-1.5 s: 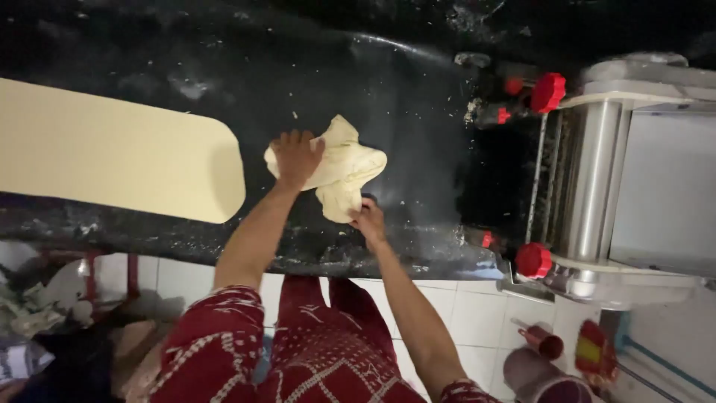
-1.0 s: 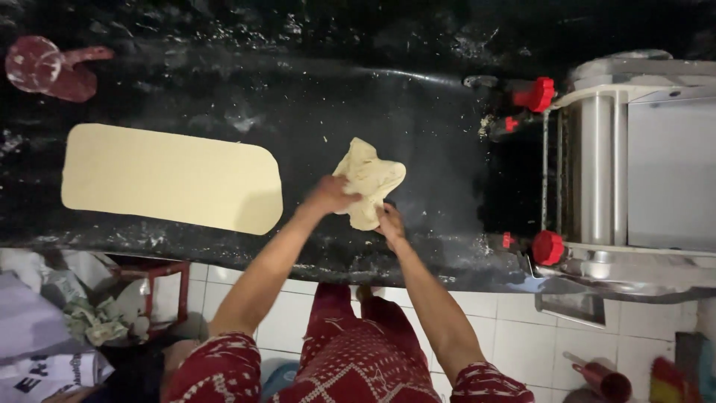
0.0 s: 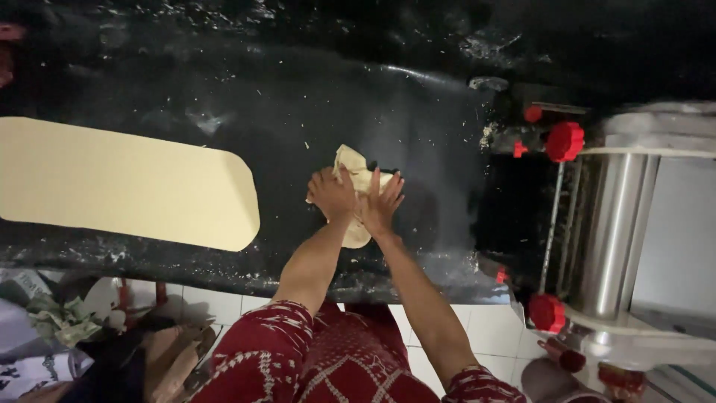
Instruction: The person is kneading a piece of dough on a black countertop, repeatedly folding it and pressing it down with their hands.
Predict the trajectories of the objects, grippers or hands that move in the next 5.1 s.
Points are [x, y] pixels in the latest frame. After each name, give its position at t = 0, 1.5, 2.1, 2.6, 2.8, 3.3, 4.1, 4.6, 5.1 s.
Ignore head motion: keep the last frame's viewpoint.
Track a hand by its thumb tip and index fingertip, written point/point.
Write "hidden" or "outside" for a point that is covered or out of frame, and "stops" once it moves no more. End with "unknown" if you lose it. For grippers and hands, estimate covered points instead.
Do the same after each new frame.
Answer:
pale lump of dough: [356, 193] [361, 219] [360, 201] [360, 224] [363, 221] [349, 211] [352, 209] [345, 216] [340, 204]
left hand: [341, 165]/[330, 172] [369, 213]/[350, 198] [364, 182]/[350, 173] [357, 189]/[342, 191] [346, 187]/[337, 190] [338, 191]/[335, 190] [347, 184]/[346, 183] [344, 192]/[339, 190] [322, 175]/[326, 184]
right hand: [360, 192]/[378, 167] [367, 224]/[374, 211] [361, 206]/[378, 171] [364, 237]/[368, 211] [368, 235]/[368, 203] [352, 198]/[358, 191] [366, 203]/[366, 198] [349, 200]/[350, 196] [340, 180]/[347, 179]

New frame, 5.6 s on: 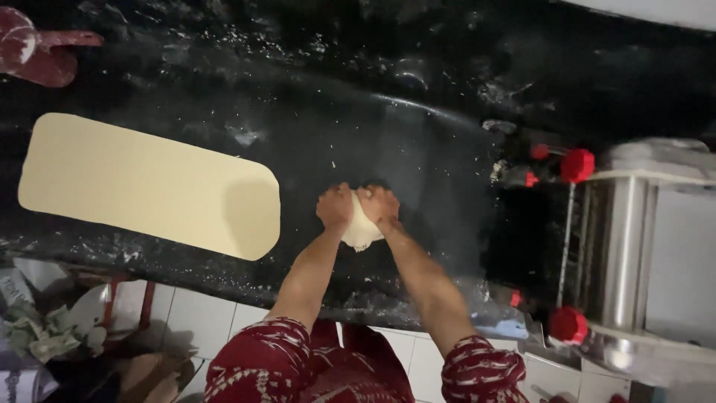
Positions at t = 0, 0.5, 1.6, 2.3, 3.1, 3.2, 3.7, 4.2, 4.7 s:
pale lump of dough: [359, 219] [358, 222] [355, 214] [388, 230] [369, 237] [366, 237] [363, 226] [366, 229] [372, 243]
left hand: [344, 186]/[341, 196] [364, 215]/[353, 205] [341, 190]/[339, 204] [400, 222]/[389, 216] [375, 220]/[369, 222] [371, 215]/[365, 220] [365, 190]/[357, 202] [383, 214]/[376, 210] [388, 233]/[386, 225]
right hand: [360, 188]/[363, 194] [369, 220]/[370, 217] [369, 194]/[368, 195] [407, 221]/[409, 208] [385, 221]/[382, 215] [375, 217]/[382, 215] [387, 198]/[377, 208] [392, 217]/[387, 208] [393, 236]/[387, 224]

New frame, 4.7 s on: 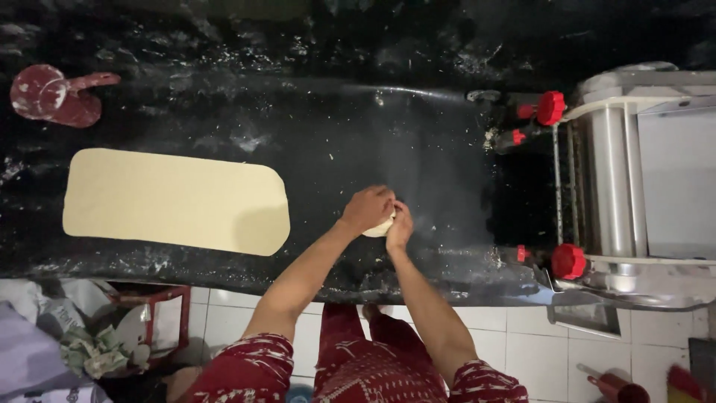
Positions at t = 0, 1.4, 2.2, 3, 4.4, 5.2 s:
pale lump of dough: [379, 219] [362, 197] [374, 220] [361, 221] [367, 211] [363, 205]
left hand: [392, 205]/[390, 199] [363, 152]/[355, 173] [391, 199]/[379, 195] [353, 188]/[352, 200] [363, 188]/[359, 196] [349, 176]/[349, 191]
right hand: [400, 211]/[393, 201] [372, 157]/[370, 170] [391, 195]/[388, 191] [372, 198]/[370, 199] [375, 185]/[373, 186] [372, 179]/[374, 183]

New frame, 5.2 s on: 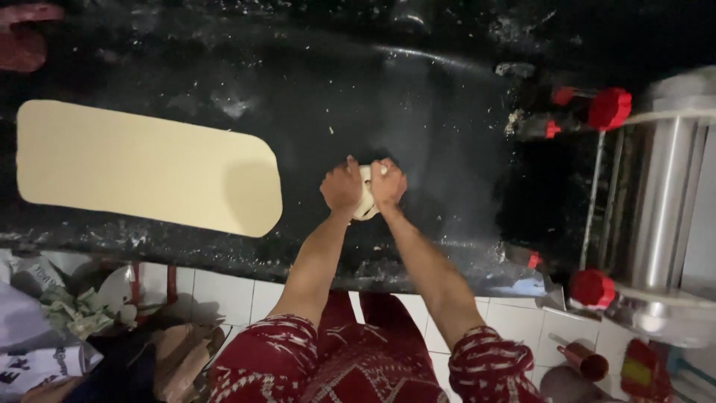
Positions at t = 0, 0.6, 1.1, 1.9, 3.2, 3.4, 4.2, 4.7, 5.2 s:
pale lump of dough: [365, 190] [379, 176] [382, 167] [378, 151] [355, 171] [356, 170] [354, 163] [364, 178] [358, 183]
left hand: [351, 159]/[349, 173] [365, 150]/[367, 157] [367, 151]/[358, 147] [358, 134]/[358, 145] [341, 149]/[343, 154] [335, 146]/[337, 151] [326, 140]/[330, 147] [367, 155]/[353, 154] [368, 169]/[352, 165]
right hand: [376, 161]/[378, 166] [372, 178]/[368, 175] [381, 159]/[413, 139] [386, 123]/[395, 128] [358, 168]/[372, 156] [357, 158]/[377, 152] [353, 138]/[369, 129] [368, 183]/[377, 162] [372, 163]/[367, 155]

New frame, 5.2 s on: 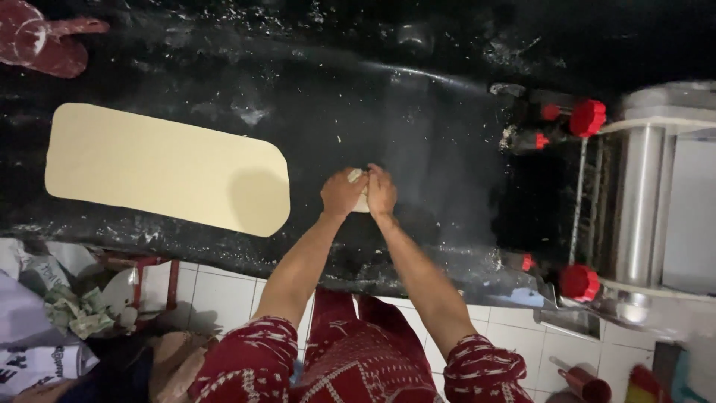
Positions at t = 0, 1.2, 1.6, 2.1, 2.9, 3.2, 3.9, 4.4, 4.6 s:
pale lump of dough: [360, 190] [372, 185] [375, 191] [376, 193] [370, 183] [374, 188] [376, 199] [367, 200] [366, 201]
left hand: [370, 176]/[355, 174] [367, 169]/[364, 171] [379, 184]/[368, 170] [376, 177]/[372, 177] [361, 154]/[356, 166] [376, 180]/[365, 166] [383, 214]/[372, 186] [383, 202]/[369, 174] [381, 201]/[367, 173]
right hand: [374, 171]/[369, 165] [394, 170]/[382, 175] [386, 184]/[387, 170] [381, 180]/[379, 168] [387, 157]/[383, 160] [395, 168]/[391, 170] [373, 178]/[377, 180] [375, 166]/[377, 175] [379, 170]/[376, 177]

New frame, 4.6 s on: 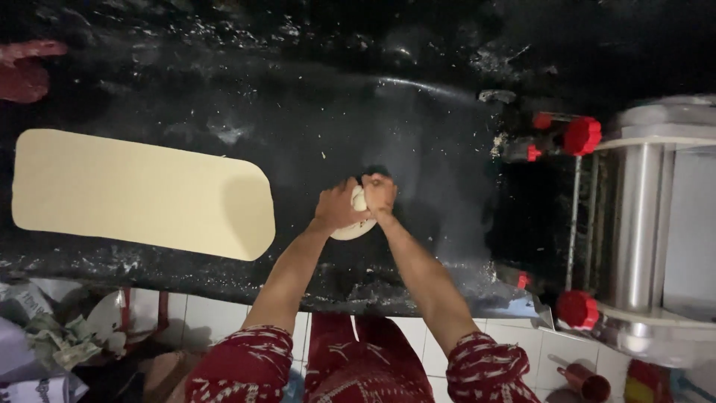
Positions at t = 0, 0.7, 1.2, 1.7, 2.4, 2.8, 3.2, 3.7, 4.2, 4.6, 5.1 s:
pale lump of dough: [355, 213] [362, 200] [374, 197] [374, 191] [372, 182] [369, 198] [366, 209] [364, 200] [368, 195] [375, 216] [379, 225]
left hand: [371, 213]/[354, 184] [379, 227]/[362, 186] [360, 172]/[369, 185] [352, 178]/[355, 184] [347, 161]/[354, 173] [355, 169]/[355, 172] [370, 181]/[344, 185] [348, 179]/[346, 184] [348, 171]/[347, 178] [361, 174]/[358, 189] [381, 201]/[375, 203]
right hand: [367, 179]/[365, 187] [351, 198]/[360, 174] [379, 176]/[378, 168] [382, 177]/[384, 175] [387, 164]/[387, 166] [376, 193]/[382, 183] [368, 222]/[372, 203] [372, 177]/[376, 179] [390, 172]/[388, 172] [406, 205]/[398, 199] [402, 207]/[395, 197]

